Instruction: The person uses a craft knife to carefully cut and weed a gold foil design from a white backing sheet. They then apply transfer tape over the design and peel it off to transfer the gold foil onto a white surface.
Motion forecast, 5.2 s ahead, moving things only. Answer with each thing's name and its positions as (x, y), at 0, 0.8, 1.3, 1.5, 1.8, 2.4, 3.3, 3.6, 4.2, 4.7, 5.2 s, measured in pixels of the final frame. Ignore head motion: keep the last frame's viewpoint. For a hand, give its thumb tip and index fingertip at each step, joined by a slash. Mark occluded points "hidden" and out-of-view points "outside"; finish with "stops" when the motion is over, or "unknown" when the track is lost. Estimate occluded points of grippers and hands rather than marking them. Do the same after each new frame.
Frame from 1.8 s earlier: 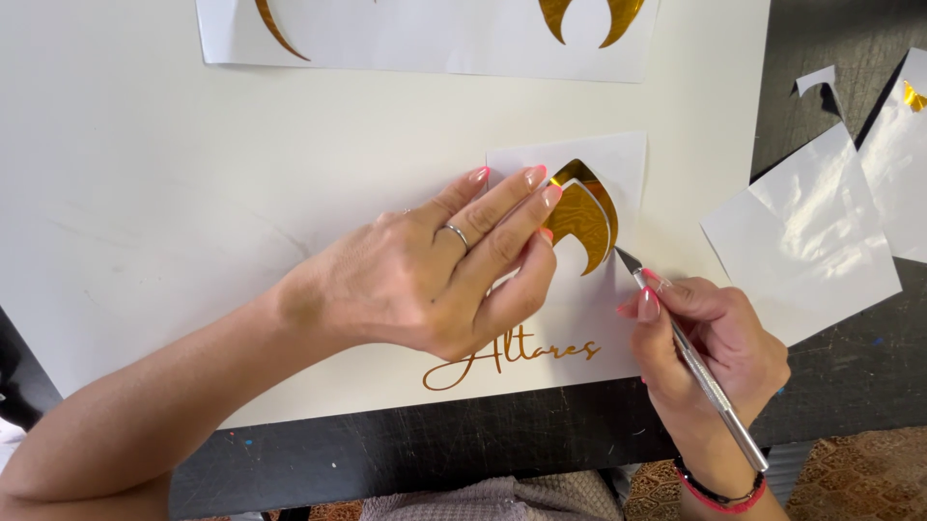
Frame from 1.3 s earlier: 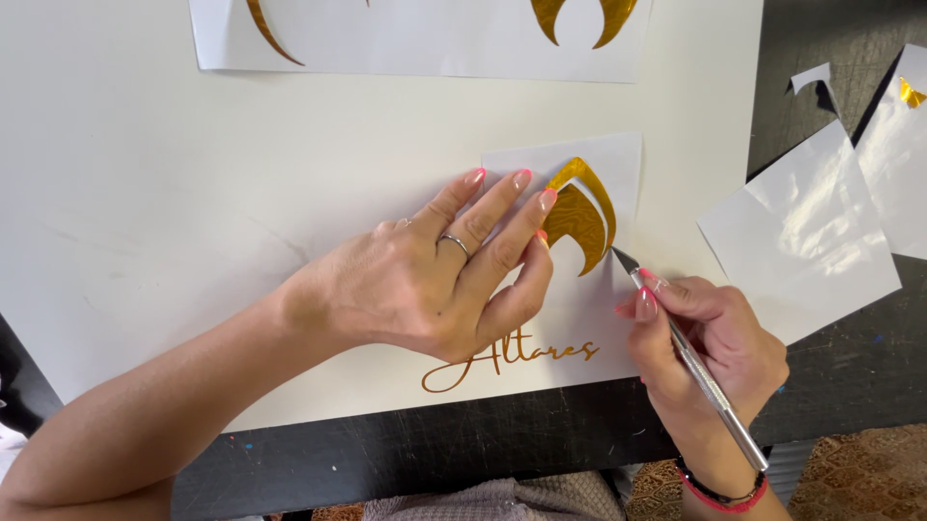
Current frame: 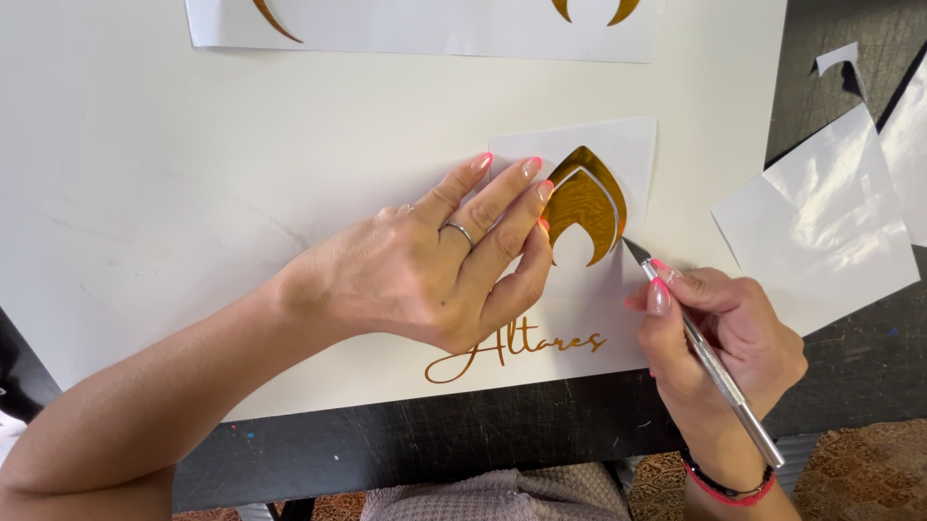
silver craft knife: (704, 353) (706, 350) (742, 364) (674, 349) (635, 310) (637, 334) (678, 246) (663, 243) (649, 256) stops
left hand: (530, 244)/(541, 229) (538, 227)/(561, 213) (536, 220)/(563, 215) (557, 228)/(562, 213) (544, 228)/(555, 220) (532, 221)/(553, 219) (535, 206)/(553, 200) (534, 223)/(524, 220) (533, 240)/(505, 219) (529, 326)/(583, 129) (493, 324)/(532, 182)
right hand: (656, 283)/(668, 287) (656, 281)/(668, 283) (707, 294)/(705, 296) (650, 290)/(643, 249) (608, 282)/(610, 242) (604, 287)/(606, 259) (643, 191)/(612, 158) (653, 204)/(617, 183) (662, 210)/(621, 203) (667, 216)/(617, 198) (630, 209)/(615, 208)

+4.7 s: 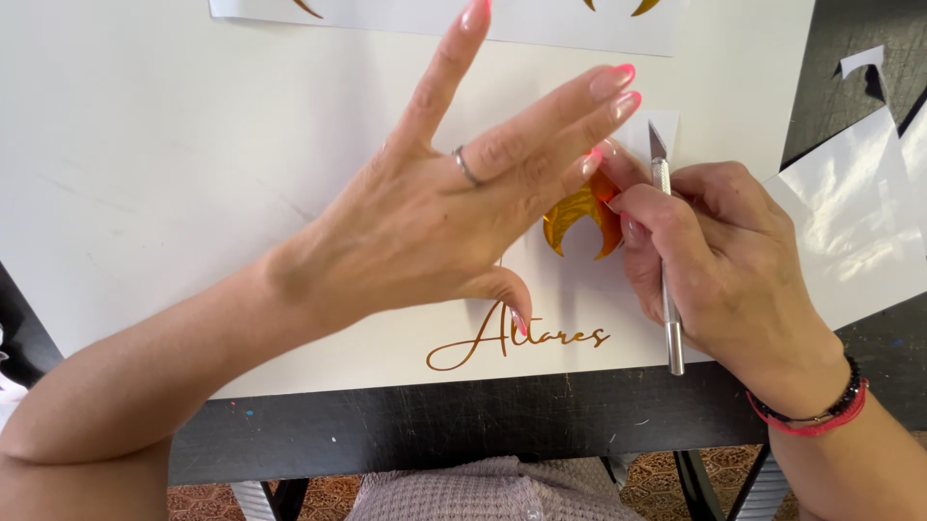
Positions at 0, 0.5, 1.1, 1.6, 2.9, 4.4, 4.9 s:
silver craft knife: (666, 249) (663, 246) (874, 224) hidden (686, 461) (732, 519) (641, 482)
square white backing sheet with gold flame design: (588, 198) (588, 198) (590, 197) (594, 198) (586, 189) (529, 346) (512, 347)
left hand: (537, 315)/(605, 118) (501, 312)/(550, 170) (501, 274)/(510, 250) (511, 327)/(571, 172) (513, 365)/(552, 206) (509, 474)/(491, 376) (572, 467)/(521, 376)
right hand: (682, 213)/(634, 191) (647, 202)/(632, 201) (831, 165)/(749, 163) (924, 177)/(834, 163) (701, 436)/(697, 374) outside/(711, 445) (624, 448)/(613, 426)

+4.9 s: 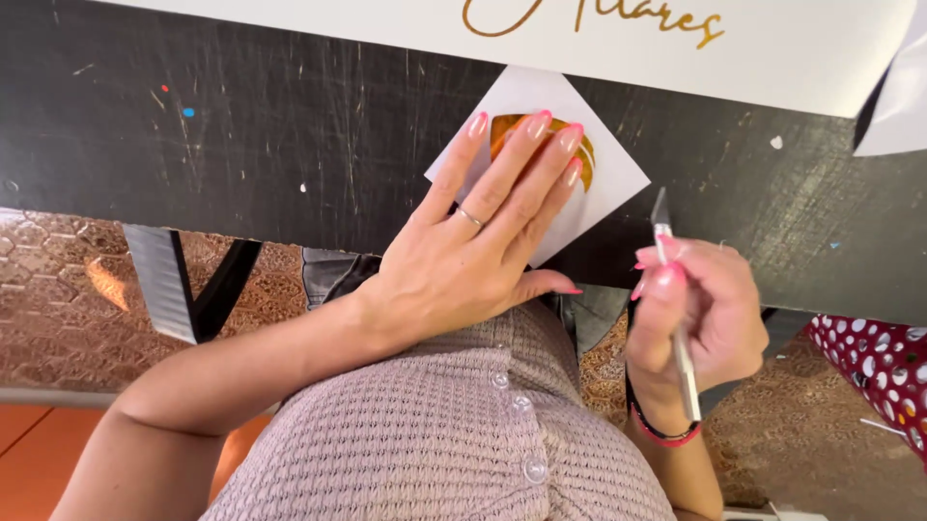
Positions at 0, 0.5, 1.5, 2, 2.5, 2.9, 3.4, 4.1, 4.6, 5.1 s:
silver craft knife: (675, 307) (628, 264) (610, 259) (612, 265) (629, 268) (625, 265) (624, 264) (622, 273) (627, 266) (628, 265)
left hand: (593, 288)/(577, 160) (582, 243)/(580, 142) (575, 223)/(578, 139) (580, 228)/(580, 139) (577, 225)/(578, 140) (575, 225)/(577, 138) (576, 227)/(576, 139) (576, 223)/(582, 137) (572, 223)/(581, 137) (567, 225)/(578, 142)
right hand: (671, 265)/(655, 250) (617, 215)/(621, 222) (600, 210)/(606, 232) (605, 216)/(609, 236) (620, 217)/(622, 243) (614, 213)/(618, 231) (612, 212)/(618, 228) (615, 215)/(620, 239) stops

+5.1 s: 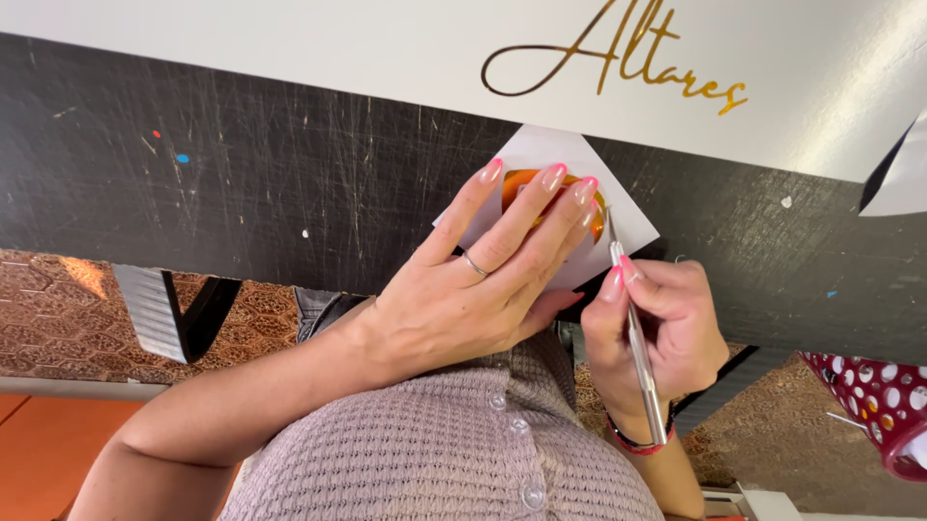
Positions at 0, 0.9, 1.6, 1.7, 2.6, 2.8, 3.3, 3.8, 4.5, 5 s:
silver craft knife: (633, 321) (642, 343) (676, 351) (648, 341) (784, 366) (858, 387) (893, 394) (872, 376) (647, 378) (582, 351)
left hand: (573, 279)/(588, 204) (569, 284)/(576, 206) (569, 287)/(574, 211) (572, 286)/(584, 212) (574, 293)/(580, 217) (499, 317)/(499, 275) (318, 224)/(316, 221) (514, 346)/(519, 235) (439, 341)/(504, 270) (441, 323)/(510, 274)
right hand: (623, 276)/(626, 286) (641, 291)/(651, 305) (677, 301)/(682, 326) (643, 290)/(658, 303) (809, 326)/(790, 338) (898, 359)/(919, 350) (912, 322)/outside (906, 343)/outside (635, 366)/(623, 332) (547, 359)/(563, 308)

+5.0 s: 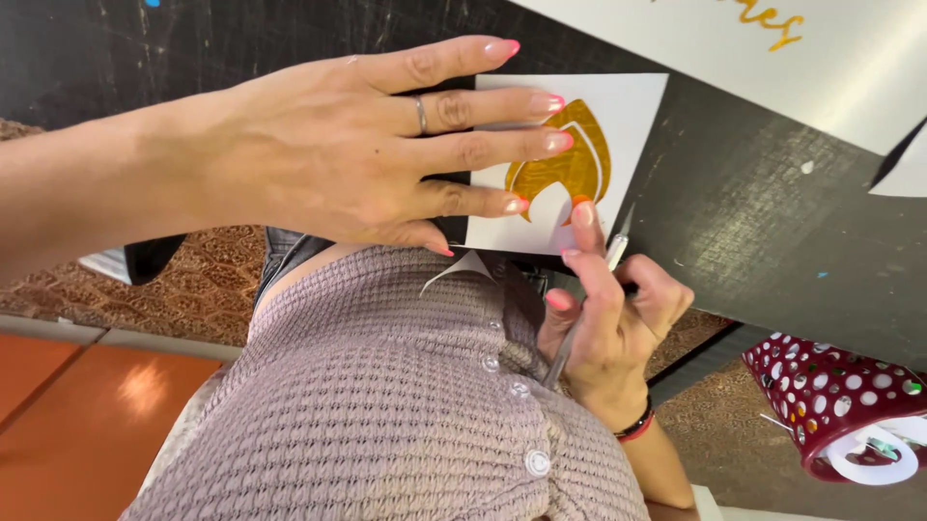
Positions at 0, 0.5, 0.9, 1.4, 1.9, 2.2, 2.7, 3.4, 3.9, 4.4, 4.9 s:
silver craft knife: (591, 297) (588, 305) (589, 305) (594, 305) (652, 336) (647, 335) (710, 332) (627, 277) (624, 277) (617, 279) (614, 281)
left hand: (440, 255)/(528, 201) (445, 253)/(528, 199) (442, 260)/(515, 220) (444, 256)/(512, 222) (447, 263)/(522, 223) (444, 257)/(512, 221) (507, 275)/(602, 192) (536, 256)/(628, 151) (538, 256)/(624, 156) stops
right hand: (554, 300)/(573, 252) (556, 316)/(560, 277) (556, 311)/(561, 274) (556, 310)/(562, 277) (605, 310)/(609, 296) (616, 325)/(606, 303) (697, 320)/(709, 294) (631, 244)/(635, 268) (626, 242)/(632, 265) (618, 240)/(622, 269) (614, 244)/(621, 271)

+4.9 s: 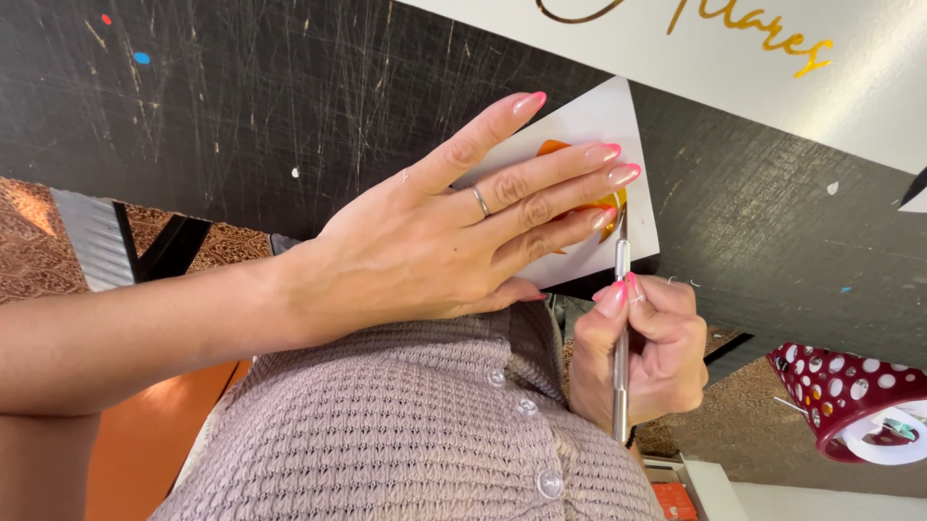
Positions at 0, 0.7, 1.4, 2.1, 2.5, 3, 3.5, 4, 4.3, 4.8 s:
silver craft knife: (621, 324) (621, 329) (624, 334) (701, 414) (847, 416) (776, 416) outside outside stops
cream piece of transfer tape: hidden hidden hidden hidden hidden hidden hidden outside outside (758, 340)
left hand: (538, 299)/(628, 205) (542, 298)/(630, 206) (540, 279)/(611, 218) (519, 287)/(531, 270) (448, 297)/(435, 290) (461, 296)/(481, 266) (464, 304)/(470, 275) (408, 228)/(413, 213) (407, 224)/(409, 200) (730, 507)/(790, 326)
right hand: (621, 287)/(628, 312) (625, 292)/(629, 320) (600, 329)/(627, 261) (735, 380)/(732, 326) (882, 370)/(885, 362) (787, 392)/(778, 327) outside outside outside (677, 349)/(677, 328)

